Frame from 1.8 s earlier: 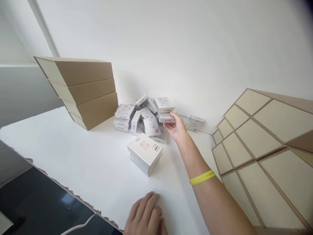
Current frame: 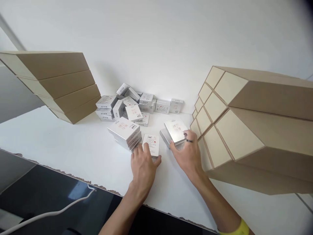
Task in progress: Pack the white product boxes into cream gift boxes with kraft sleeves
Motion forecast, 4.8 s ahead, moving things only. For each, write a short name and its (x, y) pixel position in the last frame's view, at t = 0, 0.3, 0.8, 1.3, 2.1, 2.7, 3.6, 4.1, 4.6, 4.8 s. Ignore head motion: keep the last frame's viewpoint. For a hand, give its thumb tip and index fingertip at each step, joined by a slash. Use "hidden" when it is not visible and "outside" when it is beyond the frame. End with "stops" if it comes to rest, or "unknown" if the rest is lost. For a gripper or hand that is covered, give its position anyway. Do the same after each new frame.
white product box: (151, 145) (153, 154) (146, 161) (153, 165) (161, 177) (161, 149) stops
white product box: (176, 130) (172, 133) (167, 142) (160, 158) stops
white product box: (167, 138) (166, 138) (166, 152) (159, 164) stops
left hand: (155, 155)/(148, 150) (155, 164)/(148, 159) (147, 179)/(132, 169) (139, 167)/(149, 162) (144, 163)/(160, 165) (147, 178)/(149, 177) (146, 177)/(146, 173) (146, 176)/(146, 174) unknown
right hand: (172, 142)/(181, 134) (171, 142)/(176, 137) (169, 155)/(172, 144) (169, 176)/(174, 156) (165, 187)/(172, 152) (163, 158)/(167, 145) unknown

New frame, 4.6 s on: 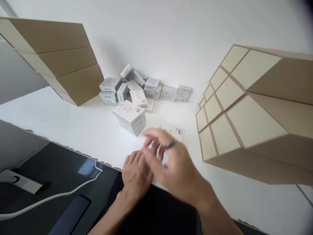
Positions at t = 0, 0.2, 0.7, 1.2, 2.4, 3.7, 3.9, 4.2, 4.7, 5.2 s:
white product box: (172, 133) (172, 133) (172, 133) (172, 133) hidden (144, 105) stops
white product box: (164, 144) (164, 144) (164, 144) (164, 144) hidden (144, 111) stops
white product box: (162, 148) (162, 148) (162, 148) (162, 148) hidden (147, 117) stops
white product box: (139, 97) (139, 97) (136, 95) (169, 121) hidden (144, 99) stops
white product box: (129, 111) (129, 111) (129, 111) (129, 111) (129, 111) (129, 111) (129, 111) (128, 112) (162, 126) (177, 146)
white product box: (129, 120) (129, 120) (129, 120) (129, 120) (129, 120) (129, 120) (129, 120) (126, 120) (156, 134) (164, 143)
right hand: (144, 149)/(140, 140) (151, 102)/(152, 102) (132, 95)/(139, 92) (169, 130)/(169, 120) unknown

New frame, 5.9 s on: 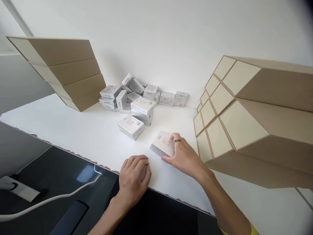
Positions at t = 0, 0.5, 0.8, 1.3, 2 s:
white product box: (165, 143) (176, 152) (181, 155) (218, 200) (160, 162)
white product box: (159, 151) (163, 158) (163, 167) (161, 166) (149, 152)
left hand: (145, 164)/(149, 166) (162, 170)/(154, 146) (161, 163)/(158, 146) (158, 158)/(156, 146) (146, 149)/(146, 149)
right hand: (164, 156)/(170, 142) (171, 165)/(182, 141) (175, 166)/(184, 145) (227, 234)/(223, 182) (161, 173)/(161, 153)

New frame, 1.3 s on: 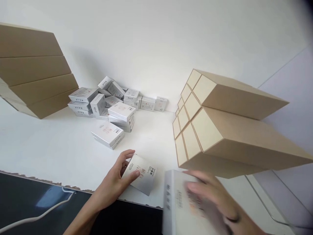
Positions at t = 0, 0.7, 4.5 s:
white product box: (188, 204) (141, 171) hidden
white product box: (141, 174) (129, 161) hidden
cream gift box with kraft sleeve: (235, 98) (235, 98) (245, 100)
left hand: (137, 167)/(136, 154) (123, 159)/(125, 158) (117, 171)/(112, 170)
right hand: (196, 234)/(191, 186) (141, 182)/(140, 161) (259, 85)/(267, 99)

